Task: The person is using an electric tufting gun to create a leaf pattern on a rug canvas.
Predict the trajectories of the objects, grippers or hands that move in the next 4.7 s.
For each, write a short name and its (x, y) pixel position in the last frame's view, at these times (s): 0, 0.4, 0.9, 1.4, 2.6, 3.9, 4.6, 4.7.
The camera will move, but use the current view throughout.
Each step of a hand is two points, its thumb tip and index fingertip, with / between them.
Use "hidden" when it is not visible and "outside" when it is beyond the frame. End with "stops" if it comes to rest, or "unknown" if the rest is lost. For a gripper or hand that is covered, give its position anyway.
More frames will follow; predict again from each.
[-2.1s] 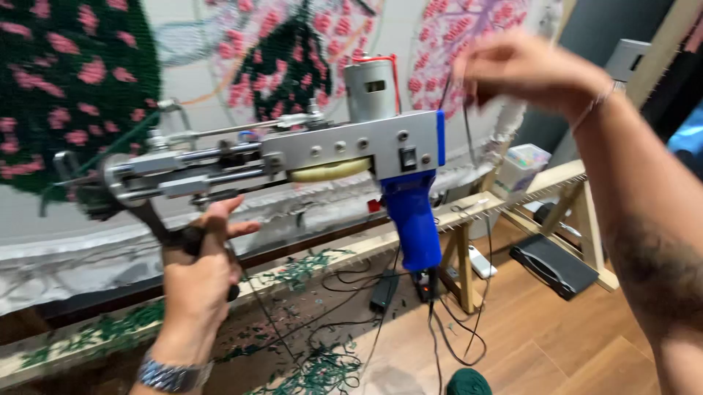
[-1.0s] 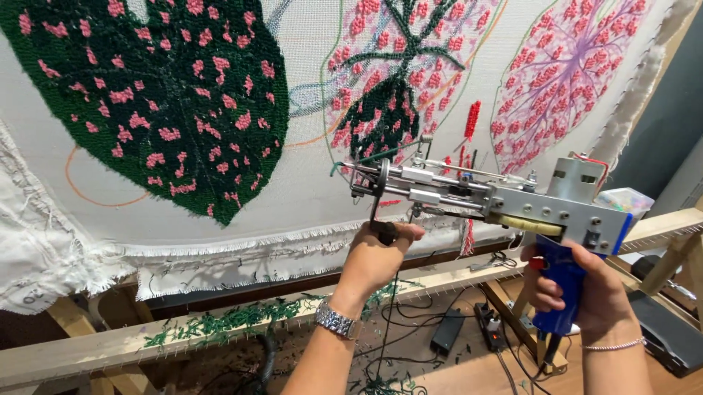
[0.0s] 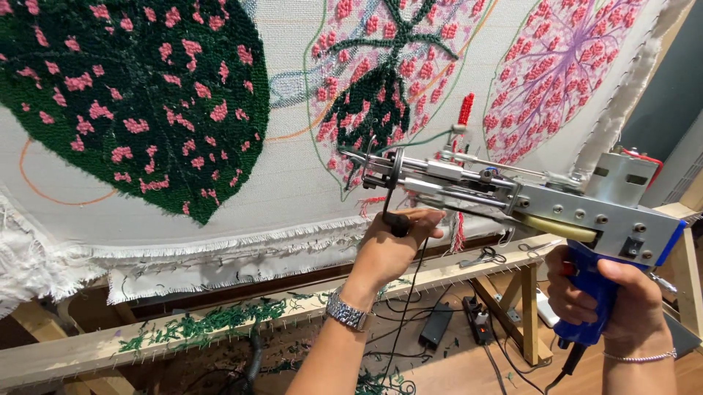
silver and blue tufting gun: (544, 208) (540, 205) (524, 199) (503, 194) (459, 178) (473, 167) (532, 161) (538, 159)
dark green yarn strand: (417, 140) (414, 139) (408, 141) (396, 118) (379, 102) (375, 90) (414, 68) (417, 68)
left hand: (435, 222)/(440, 217) (436, 221)/(439, 216) (423, 222)/(427, 221) (406, 193)/(395, 199) (360, 184)/(361, 190) (375, 182)/(388, 167) (399, 170)/(397, 183) (370, 144)/(361, 157)
right hand: (609, 263)/(559, 265) (608, 260)/(540, 254) (582, 252)/(538, 249) (549, 251)/(527, 251) (486, 233)/(479, 234) (504, 234)/(507, 235) (590, 242)/(554, 233) (593, 242)/(556, 231)

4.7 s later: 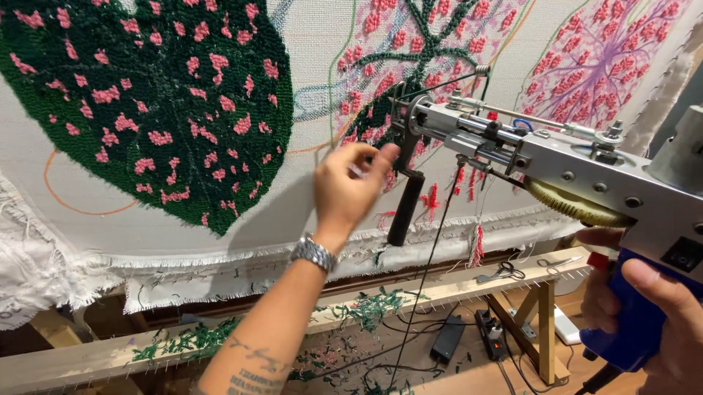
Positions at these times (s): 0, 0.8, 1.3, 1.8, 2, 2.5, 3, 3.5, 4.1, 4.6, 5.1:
silver and blue tufting gun: (568, 178) (517, 194) (533, 193) (514, 193) (504, 190) (469, 189) (445, 195) (449, 190) (517, 182) (573, 177) (609, 165)
dark green yarn strand: (445, 83) (403, 118) (415, 112) (401, 121) (399, 120) (393, 116) (393, 260) (412, 257) hidden hidden hidden
left hand: (399, 159)/(387, 171) (370, 182)/(370, 179) (359, 145)/(360, 157) (373, 188)/(382, 215) (396, 210)/(407, 218) (382, 195)/(388, 220) (361, 187)/(345, 214) (364, 180)/(358, 202) (411, 199)/(422, 193) (433, 193)/(430, 204) (358, 140)/(355, 132)
right hand: (629, 264)/(586, 252) (564, 264)/(550, 255) (574, 265)/(554, 247) (555, 263)/(542, 247) (543, 261)/(535, 245) (493, 253)/(494, 249) (448, 254)/(443, 257) (452, 249)/(446, 252) (557, 254)/(553, 253) (633, 265)/(586, 264) (657, 268)/(606, 243)

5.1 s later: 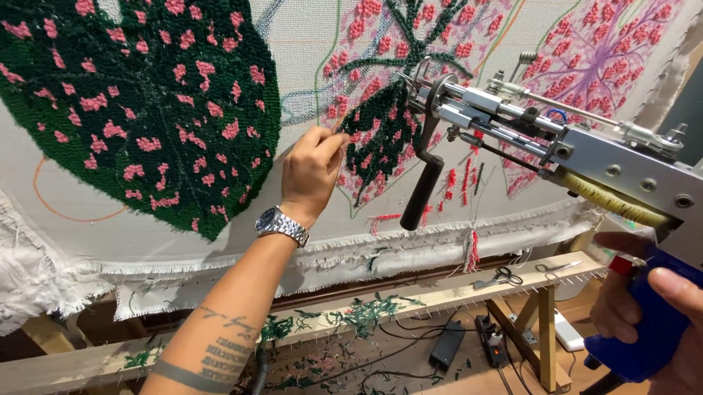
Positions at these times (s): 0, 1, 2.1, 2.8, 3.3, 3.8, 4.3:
silver and blue tufting gun: (604, 168) (570, 199) (505, 278) (501, 274) (375, 295) (217, 354) (252, 275)
left hand: (348, 145)/(345, 137) (450, 210)/(449, 214) (394, 252)/(383, 260) (387, 238)/(383, 257) (322, 228)/(314, 229) (315, 244)/(308, 273) (321, 251)/(310, 289)
right hand: (653, 274)/(603, 248) (633, 283)/(588, 267) (568, 305)/(548, 276) (531, 307)/(505, 258) (503, 326)/(482, 295) (448, 375)/(449, 369) outside/(396, 382)

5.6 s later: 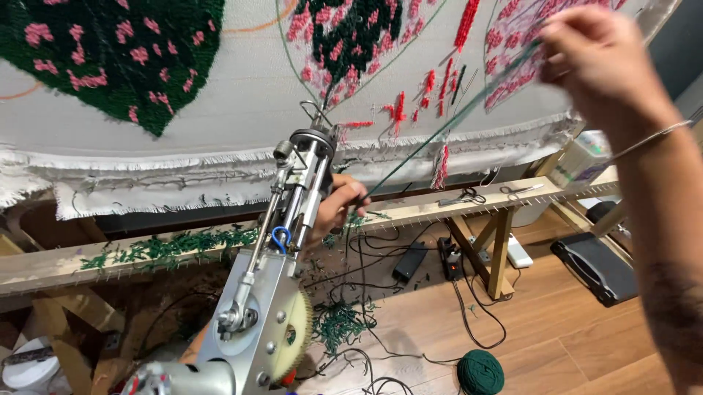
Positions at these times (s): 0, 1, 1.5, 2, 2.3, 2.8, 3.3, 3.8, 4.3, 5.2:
silver and blue tufting gun: (258, 291) (253, 284) (252, 288) (262, 282) (266, 293) (270, 296) (297, 300) (322, 308) (362, 304) (395, 270)
dark green yarn strand: (450, 123) (333, 222) (473, 131) (347, 190) (442, 141) (367, 187) (409, 179) (377, 186) (431, 153) (414, 181)
left hand: (359, 188)/(367, 202) (350, 175)/(350, 190) (336, 167)/(338, 183) (354, 163)/(359, 177) (352, 162)/(353, 180) (366, 165)/(368, 183) (371, 170)/(368, 186) (376, 177)/(378, 182) (356, 173)/(351, 183) (326, 154)/(315, 176)
right hand: (545, 29)/(549, 38) (357, 187)/(349, 190) (619, 83)/(609, 95) (361, 188)/(361, 199) (545, 111)/(535, 138) (396, 182)/(381, 163) (458, 177)/(449, 184) (384, 194)/(375, 181) (429, 177)/(417, 171) (419, 206)/(401, 202)

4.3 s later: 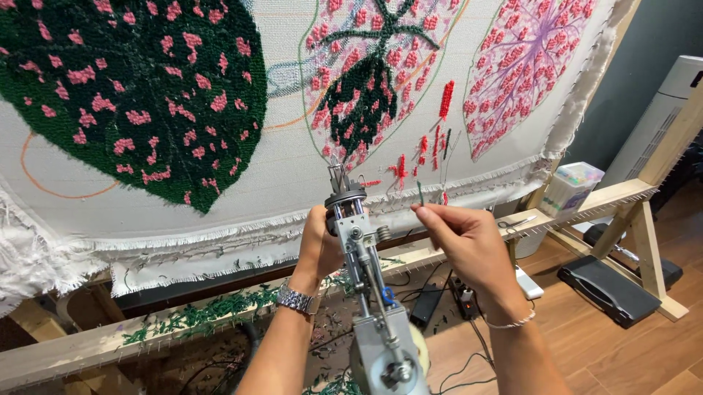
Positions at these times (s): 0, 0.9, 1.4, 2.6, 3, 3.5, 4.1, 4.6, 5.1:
silver and blue tufting gun: (382, 329) (406, 297) (408, 298) (431, 317) (426, 316) (401, 314) (371, 335) (381, 333) (384, 333)
dark green yarn strand: (421, 195) (411, 217) (412, 218) (435, 218) (435, 236) (399, 241) (387, 279) (397, 271) (398, 265)
wire threader with red and white tassel: (444, 199) (444, 199) (444, 199) hidden hidden (455, 195) (300, 179) (309, 188) (300, 189)
left hand: (364, 217)/(360, 227) (337, 205)/(329, 224) (340, 209)/(336, 222) (375, 216)/(376, 191) (373, 217)/(381, 196) (345, 213)/(355, 195) (357, 220)/(360, 213) (360, 222)/(346, 230) (358, 218)/(348, 224)
right hand: (422, 214)/(412, 211) (418, 237)/(404, 236) (421, 236)/(405, 236) (399, 159)/(390, 162) (396, 154)/(392, 156) (464, 129)/(469, 128) (340, 167)/(332, 158) (346, 171)/(335, 161) (361, 170)/(334, 157)

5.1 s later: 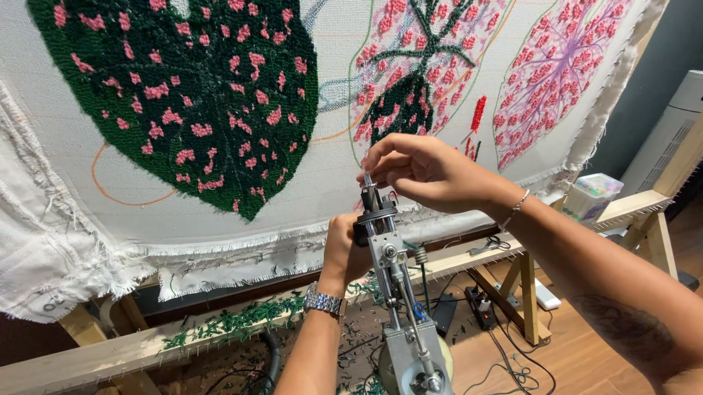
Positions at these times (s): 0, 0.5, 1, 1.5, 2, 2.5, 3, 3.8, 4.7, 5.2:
silver and blue tufting gun: (411, 340) (413, 332) (416, 313) (420, 316) (423, 318) (428, 325) (432, 325) (412, 347) (371, 344) (366, 340)
dark green yarn strand: (423, 274) (423, 264) (418, 245) (421, 245) (410, 219) (410, 209) (414, 211) (428, 249) (374, 233) (391, 234)
wire threader with red and white tassel: (358, 204) (345, 200) (329, 196) (324, 191) (324, 193) (323, 200) (325, 202) hidden (541, 260) (401, 295)
left hand: (385, 228)/(373, 234) (385, 227)/(371, 237) (362, 218)/(358, 223) (359, 213)/(361, 199) (358, 214)/(360, 199) (366, 215)/(374, 201) (370, 219)/(378, 205) (409, 242)/(401, 234) (379, 222)/(383, 211) (376, 218)/(377, 227)
right hand: (396, 184)/(371, 171) (376, 197)/(364, 186) (429, 181)/(423, 165) (440, 208)/(429, 196) (441, 202)/(431, 193) (422, 189)/(420, 178) (414, 198)/(410, 180) (403, 216)/(378, 196) (474, 206)/(472, 207) (399, 225)/(400, 235)

